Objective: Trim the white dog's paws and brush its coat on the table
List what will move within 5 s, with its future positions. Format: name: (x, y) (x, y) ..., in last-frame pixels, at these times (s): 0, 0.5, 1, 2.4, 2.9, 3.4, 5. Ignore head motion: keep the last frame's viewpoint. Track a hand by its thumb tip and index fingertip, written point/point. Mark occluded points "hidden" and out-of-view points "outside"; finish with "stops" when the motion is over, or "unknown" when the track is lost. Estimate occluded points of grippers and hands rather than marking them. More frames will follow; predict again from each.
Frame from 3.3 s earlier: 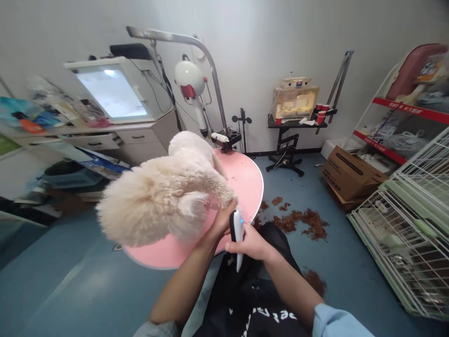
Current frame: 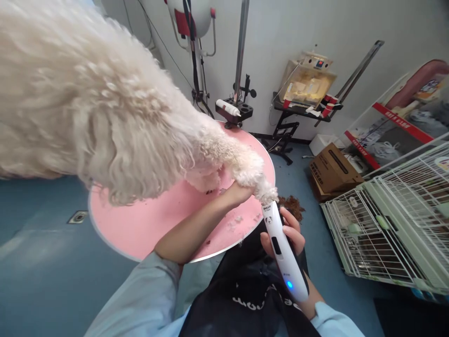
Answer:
white and black pet hair clipper: (284, 253) (276, 245) (275, 248) (266, 243) (261, 238) (281, 252) (297, 232)
fluffy white dog: (130, 117) (125, 116) (124, 117) hidden (124, 115) (130, 115) (141, 116)
right hand: (263, 231)/(281, 229) (256, 226)/(271, 221) (259, 232)/(273, 229) (254, 227)/(263, 232) (251, 222)/(259, 224) (257, 230)/(278, 226) (273, 223)/(287, 212)

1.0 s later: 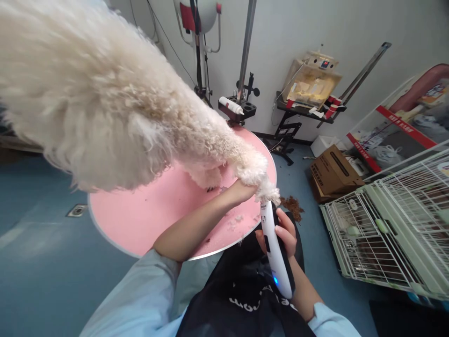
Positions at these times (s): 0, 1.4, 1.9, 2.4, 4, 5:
white and black pet hair clipper: (276, 250) (266, 244) (262, 239) (282, 254) (299, 234) (307, 218)
fluffy white dog: (130, 112) hidden (129, 110) (135, 111) (147, 112) (149, 111)
right hand: (260, 232)/(275, 231) (255, 228)/(264, 233) (252, 222)/(261, 224) (259, 230)/(280, 227) (275, 224)/(289, 214) (289, 214)/(292, 205)

